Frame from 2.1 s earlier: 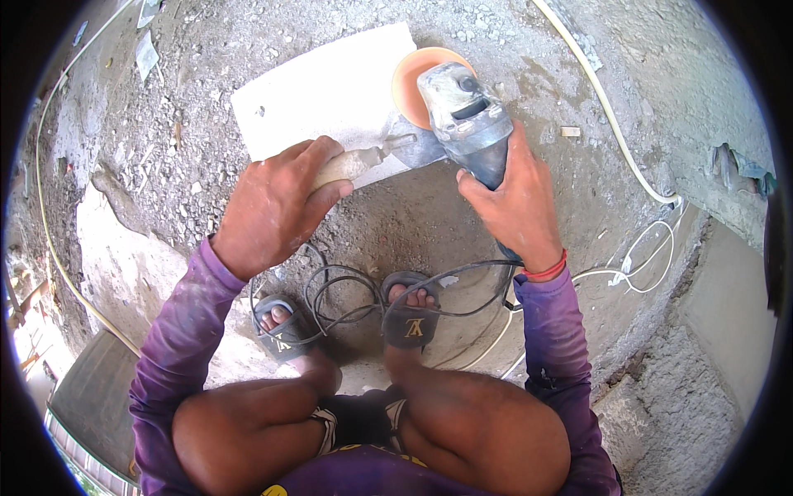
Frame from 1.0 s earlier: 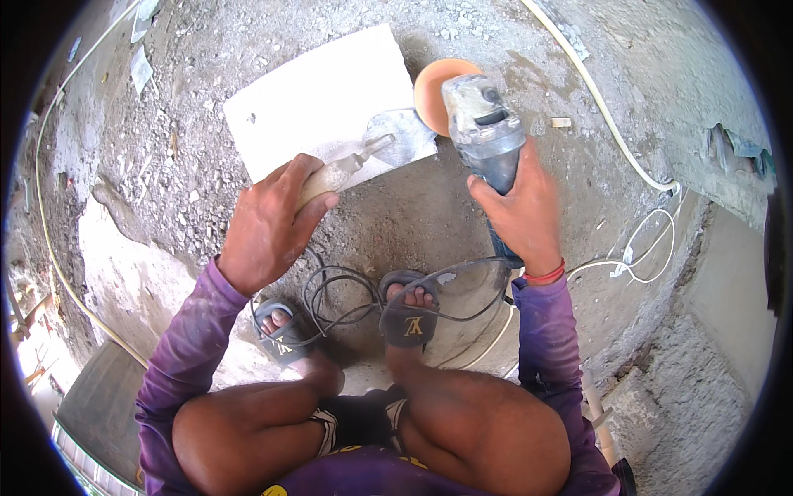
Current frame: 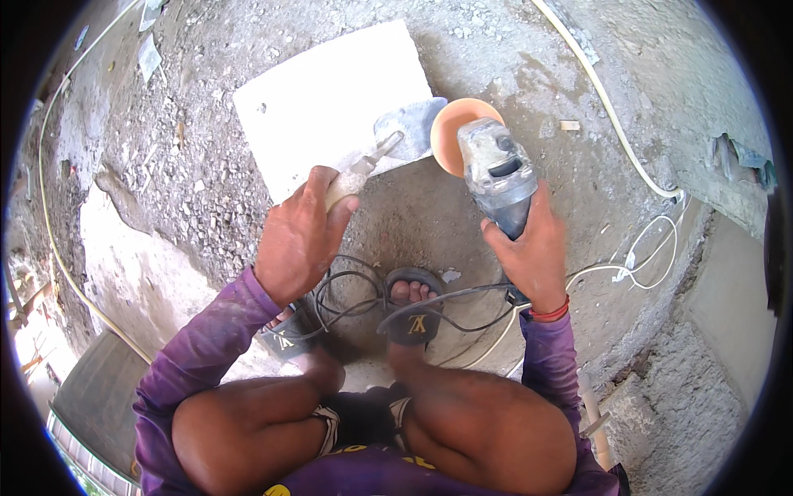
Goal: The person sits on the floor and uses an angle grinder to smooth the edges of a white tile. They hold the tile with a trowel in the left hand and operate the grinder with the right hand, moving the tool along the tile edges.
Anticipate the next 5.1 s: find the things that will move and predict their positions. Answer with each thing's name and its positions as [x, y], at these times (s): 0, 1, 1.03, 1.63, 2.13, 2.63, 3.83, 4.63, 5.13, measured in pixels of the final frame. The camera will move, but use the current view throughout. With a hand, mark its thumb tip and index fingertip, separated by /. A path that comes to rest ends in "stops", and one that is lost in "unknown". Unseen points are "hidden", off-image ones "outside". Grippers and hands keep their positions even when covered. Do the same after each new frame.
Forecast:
angle grinder with orange disc: [499, 177] [488, 187] [488, 187] [494, 178] [497, 170] [512, 153] [521, 154] [510, 158] [526, 140]
left hand: [351, 202]/[332, 183] [356, 206]/[334, 186] [356, 205]/[334, 186] [356, 199]/[332, 179] [352, 199]/[329, 182] [348, 198]/[326, 177] [352, 196]/[332, 162] stops
right hand: [488, 220]/[517, 183] [484, 228]/[513, 192] [483, 229]/[511, 192] [488, 219]/[515, 185] [489, 211]/[515, 177] [503, 193]/[530, 164] [510, 192]/[535, 162] [503, 198]/[529, 167] [518, 180]/[540, 149]

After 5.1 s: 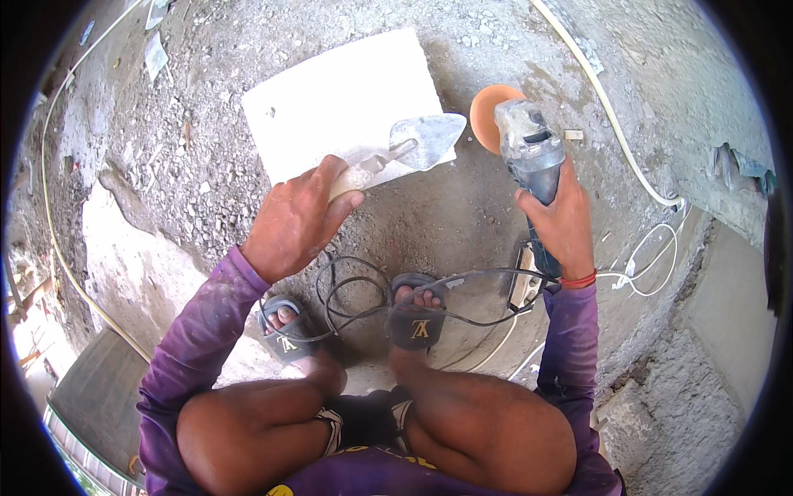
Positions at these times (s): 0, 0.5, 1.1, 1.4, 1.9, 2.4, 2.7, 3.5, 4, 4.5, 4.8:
angle grinder with orange disc: [532, 150] [525, 152] [525, 147] [531, 153] [550, 179] [516, 196] [532, 195] [543, 160] [556, 170] stops
pointed trowel with wooden handle: [379, 161] [378, 160] [379, 161] [376, 161] [396, 149] [415, 143] [420, 153] [423, 153] stops
left hand: [356, 198]/[339, 169] [355, 198]/[339, 166] [356, 199]/[336, 170] [355, 198]/[335, 170] [372, 182]/[358, 149] [398, 177]/[377, 148] [394, 179]/[380, 145] [391, 176]/[395, 138] [378, 175]/[396, 158] [375, 172]/[399, 154] [373, 169]/[401, 148]
right hand: [523, 189]/[545, 159] [517, 191]/[538, 158] [516, 186]/[538, 154] [522, 192]/[543, 160] [527, 215]/[563, 182] [503, 233]/[534, 204] [514, 232]/[549, 201] [524, 202]/[556, 171] [534, 215]/[568, 180] stops

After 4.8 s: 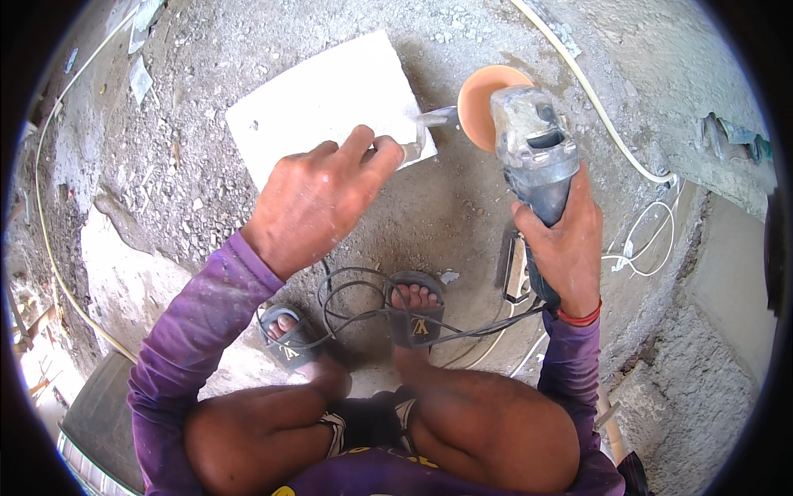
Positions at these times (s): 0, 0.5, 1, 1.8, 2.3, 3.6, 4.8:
angle grinder with orange disc: [538, 154] [537, 155] [540, 157] [550, 147] [536, 149] [539, 152] [568, 159]
pointed trowel with wooden handle: [406, 150] [403, 147] [393, 140] [382, 127] [396, 135] [409, 135] [384, 120]
left hand: [356, 171]/[380, 147] [354, 166]/[377, 144] [339, 157]/[368, 135] [358, 160]/[347, 141] [364, 154]/[370, 121] [358, 142]/[385, 125] [358, 143]/[352, 126]
right hand: [521, 202]/[554, 163] [521, 205]/[554, 158] [525, 206]/[552, 165] [526, 192]/[562, 155] [519, 194]/[555, 155] [526, 202]/[553, 164] [548, 199]/[575, 159]

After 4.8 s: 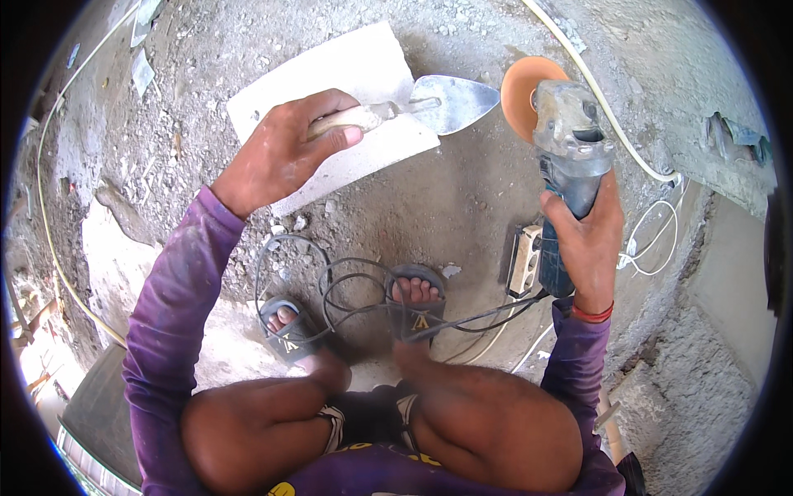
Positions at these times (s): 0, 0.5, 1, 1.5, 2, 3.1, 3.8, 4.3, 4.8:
angle grinder with orange disc: [572, 153] [550, 147] [547, 147] [542, 147] [541, 149] [537, 151] [539, 153] [538, 151] [558, 157]
pointed trowel with wooden handle: [387, 110] [400, 133] [404, 136] [403, 133] [405, 131] [406, 127] [403, 126] [403, 124] [391, 118]
left hand: [360, 133]/[354, 116] [369, 155]/[372, 119] [371, 156]/[381, 118] [369, 153]/[379, 118] [355, 145]/[378, 120] [348, 138]/[382, 115] [347, 136]/[381, 114] [351, 136]/[375, 118] [361, 144]/[354, 114]
right hand: [552, 192]/[580, 153] [535, 191]/[563, 159] [534, 196]/[557, 157] [530, 197]/[555, 158] [528, 200]/[554, 162] [527, 203]/[553, 160] [529, 203]/[552, 158] [528, 203]/[551, 158] [541, 203]/[566, 161]

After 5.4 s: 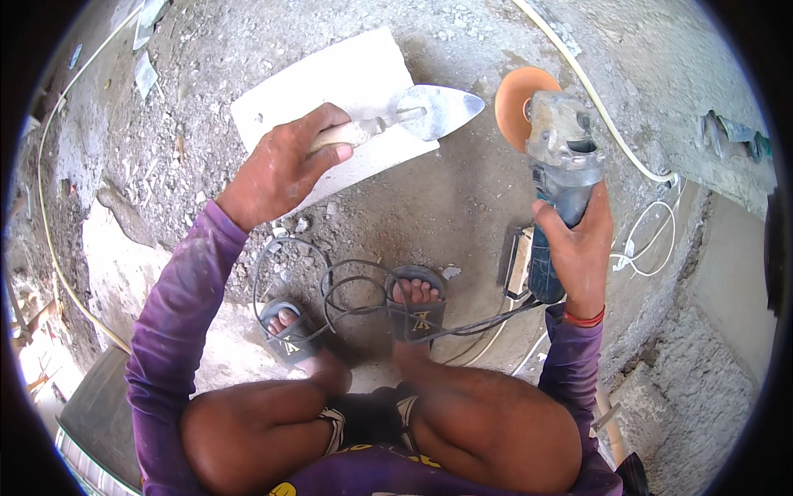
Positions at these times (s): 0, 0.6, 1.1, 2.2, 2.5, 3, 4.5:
angle grinder with orange disc: [565, 161] [532, 156] [534, 157] [534, 165] [528, 159] [527, 161] [542, 166]
pointed trowel with wooden handle: [375, 125] [388, 142] [384, 132] [386, 143] [386, 138] [384, 136] [361, 115]
left hand: [351, 148]/[347, 126] [357, 166]/[363, 128] [339, 150]/[355, 117] [325, 156]/[361, 131] [321, 151]/[360, 127] [318, 150]/[360, 126] [307, 135]/[331, 106]
right hand: [541, 201]/[570, 160] [517, 204]/[545, 165] [518, 208]/[542, 162] [520, 219]/[539, 162] [517, 216]/[536, 156] [517, 219]/[535, 158] [527, 216]/[546, 163]

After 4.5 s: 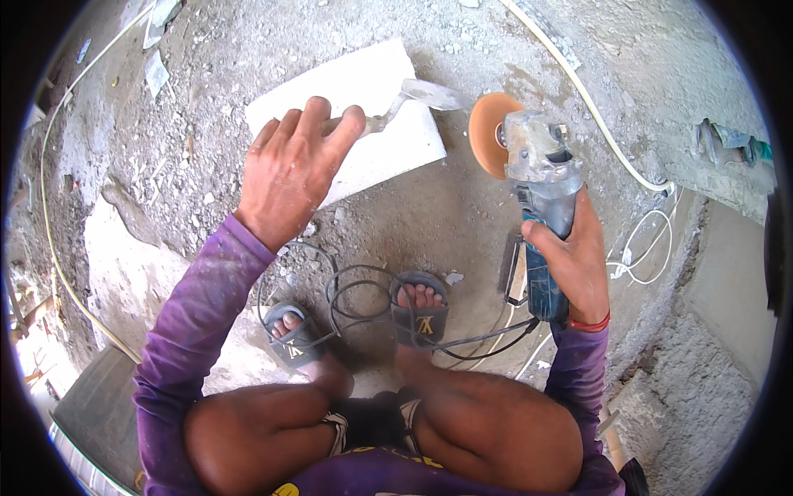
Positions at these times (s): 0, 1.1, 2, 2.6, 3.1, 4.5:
angle grinder with orange disc: [544, 174] [528, 176] [517, 173] [516, 173] [542, 172] [502, 148]
pointed trowel with wooden handle: [374, 123] [360, 108] [363, 105] [361, 104] [355, 118] [390, 161]
left hand: [322, 139]/[347, 113] [317, 129]/[320, 98] [311, 127]/[322, 95] [311, 125]/[321, 94] [334, 144]/[320, 120] [378, 181]/[350, 179]
right hand: [530, 222]/[548, 171] [512, 227]/[534, 172] [504, 228]/[526, 169] [504, 229]/[526, 170] [518, 219]/[546, 170] [490, 194]/[524, 149]

